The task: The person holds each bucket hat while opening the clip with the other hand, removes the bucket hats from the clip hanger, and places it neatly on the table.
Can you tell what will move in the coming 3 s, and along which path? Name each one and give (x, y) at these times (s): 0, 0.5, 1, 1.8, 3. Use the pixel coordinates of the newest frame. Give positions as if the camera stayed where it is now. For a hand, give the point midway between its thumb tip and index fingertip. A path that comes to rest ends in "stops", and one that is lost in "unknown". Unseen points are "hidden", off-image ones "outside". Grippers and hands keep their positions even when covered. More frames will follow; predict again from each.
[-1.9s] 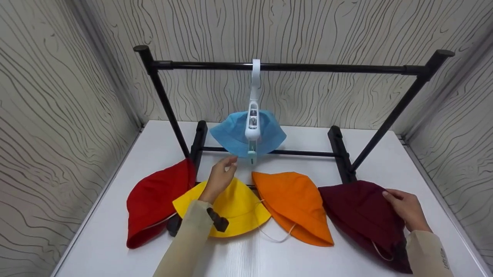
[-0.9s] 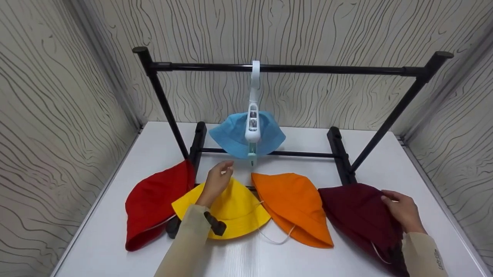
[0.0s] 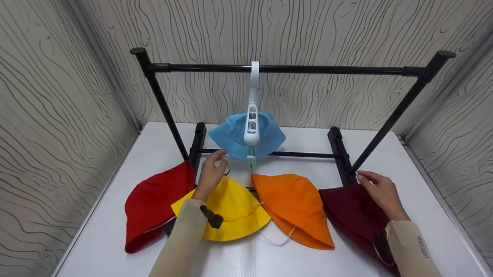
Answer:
light blue bucket hat: (242, 136) (242, 136) (242, 136) (242, 136) (263, 136)
left hand: (233, 160) (232, 147) (234, 134) (241, 121) (252, 112)
right hand: (364, 180) (340, 168) (318, 155) (296, 142) (279, 131)

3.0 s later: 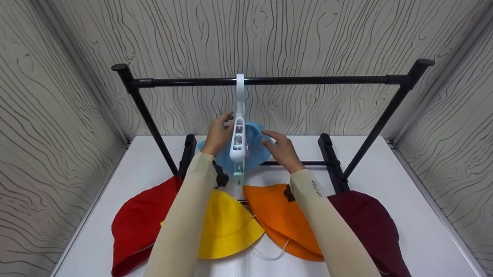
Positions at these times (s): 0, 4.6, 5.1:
light blue bucket hat: (253, 148) (244, 166) (243, 168)
right hand: (268, 143) (261, 151) (262, 153)

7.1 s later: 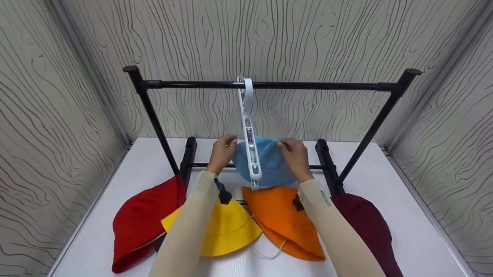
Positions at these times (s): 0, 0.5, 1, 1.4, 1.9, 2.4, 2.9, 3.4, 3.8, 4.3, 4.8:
light blue bucket hat: (267, 162) (276, 161) (289, 162) (302, 164) (319, 168) (335, 172) (353, 174) (366, 177) (374, 179) (383, 182) hidden
left hand: (243, 145) (243, 149) (249, 158) (253, 166) (256, 175) (259, 183) (257, 187) (255, 189) (254, 190) (252, 191) unknown
right hand: (283, 150) (295, 148) (309, 148) (324, 148) (340, 150) (358, 153) (383, 157) (402, 162) (412, 167) (423, 174) unknown

